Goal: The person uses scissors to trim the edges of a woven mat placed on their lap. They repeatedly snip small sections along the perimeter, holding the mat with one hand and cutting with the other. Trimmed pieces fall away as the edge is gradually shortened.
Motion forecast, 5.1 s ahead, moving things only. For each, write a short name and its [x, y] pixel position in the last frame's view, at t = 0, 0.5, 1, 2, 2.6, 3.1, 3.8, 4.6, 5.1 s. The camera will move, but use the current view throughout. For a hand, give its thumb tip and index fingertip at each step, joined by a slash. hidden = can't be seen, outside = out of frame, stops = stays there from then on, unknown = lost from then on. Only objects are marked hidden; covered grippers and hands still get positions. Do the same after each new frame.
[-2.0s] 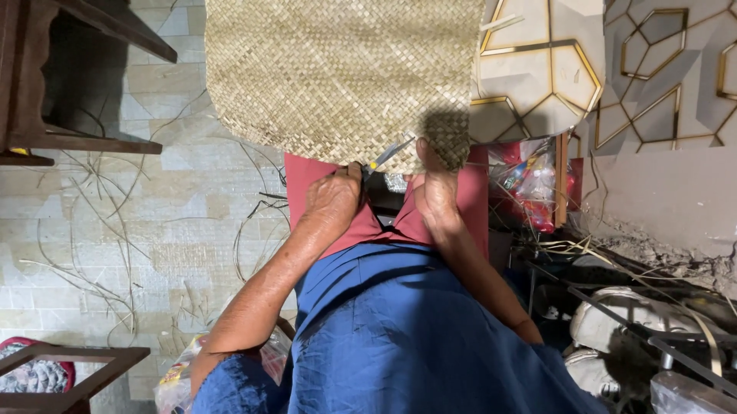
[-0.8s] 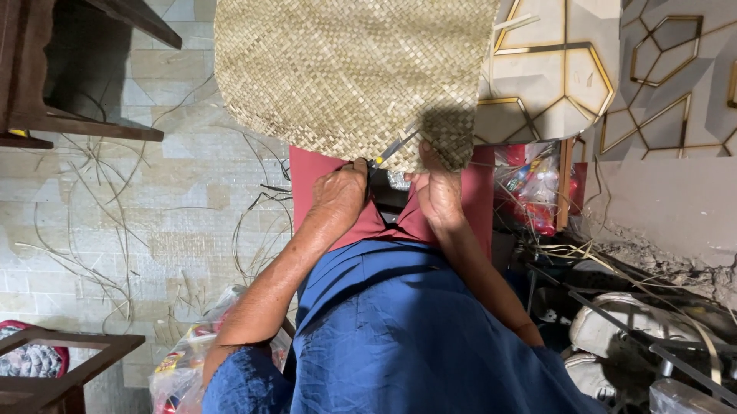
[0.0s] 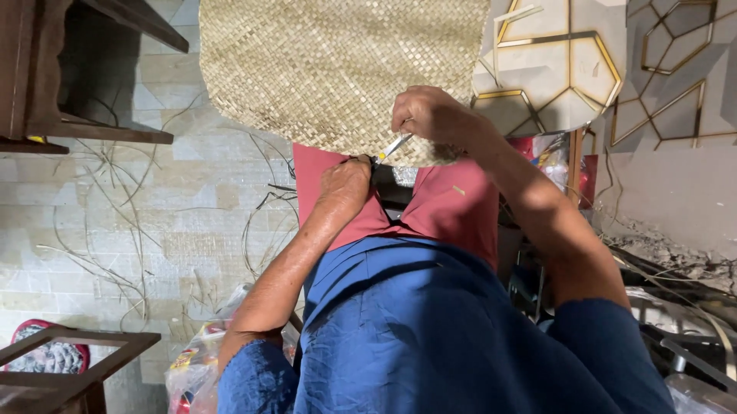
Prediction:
woven straw mat: [342, 72] [342, 75] [338, 69] [327, 54] [329, 53] [334, 54] stops
scissors with black handles and yellow pivot: [382, 155] [381, 159] [378, 157] [371, 142] [369, 139] [365, 156] [367, 161] [368, 153] [376, 145]
left hand: [359, 175]/[365, 173] [357, 179]/[363, 181] [359, 177]/[364, 172] [349, 166]/[352, 156] [364, 174]/[361, 157] [357, 194]/[353, 181] [344, 191]/[346, 186] [333, 180]/[340, 164] [345, 173]/[352, 153]
right hand: [399, 133]/[394, 130] [394, 135]/[397, 135] [408, 195]/[406, 198] [407, 141]/[407, 133] [409, 141]/[407, 140] [414, 135]/[420, 131] [415, 128]/[422, 123] stops

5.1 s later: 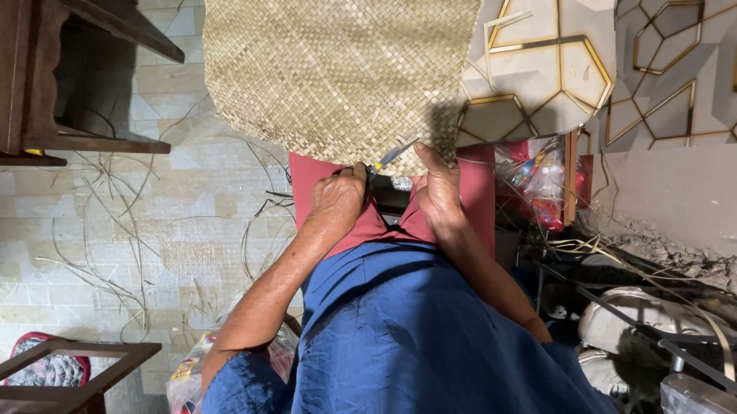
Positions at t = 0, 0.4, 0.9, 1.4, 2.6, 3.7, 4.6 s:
scissors with black handles and yellow pivot: [379, 166] [384, 168] [385, 166] [386, 169] [369, 188] [385, 175] [388, 174]
left hand: [349, 193]/[356, 173] [362, 199]/[367, 184] [365, 195]/[366, 184] [367, 201]/[370, 185] [348, 223]/[348, 202] [364, 208]/[367, 188] [371, 213]/[373, 197]
right hand: [416, 145]/[426, 138] [415, 145]/[425, 139] [414, 143]/[424, 139] [413, 143]/[424, 138] [413, 144]/[421, 142] [438, 120]/[430, 128] [441, 118]/[424, 128]

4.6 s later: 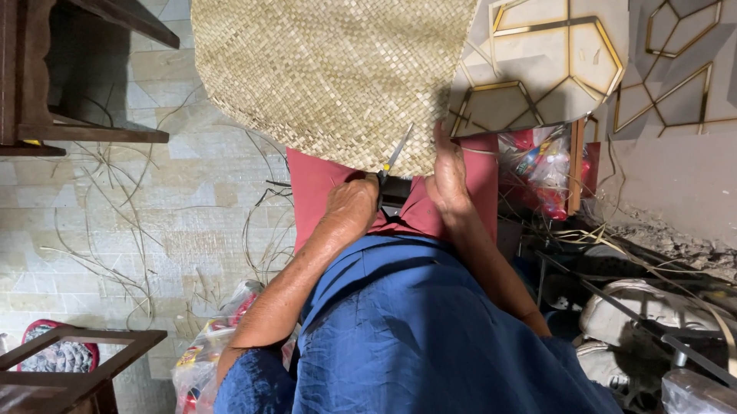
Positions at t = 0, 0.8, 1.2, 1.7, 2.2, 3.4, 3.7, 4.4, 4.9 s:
scissors with black handles and yellow pivot: [387, 168] [376, 166] [378, 170] [378, 183] [377, 179] [377, 175] [368, 179] [376, 182] [371, 177]
left hand: [369, 208]/[371, 192] [380, 201]/[367, 169] [373, 207]/[364, 174] [356, 209]/[355, 188] [365, 210]/[359, 185] [351, 197]/[351, 180] [352, 209]/[350, 184] [357, 205]/[352, 185] [349, 200]/[347, 183]
right hand: [441, 111]/[423, 121] [442, 151]/[442, 152] [435, 143]/[436, 148] [437, 143]/[435, 143] [427, 149]/[437, 145] [433, 131]/[432, 129] [421, 149]/[422, 147] [412, 154]/[415, 149] [405, 156]/[407, 150]

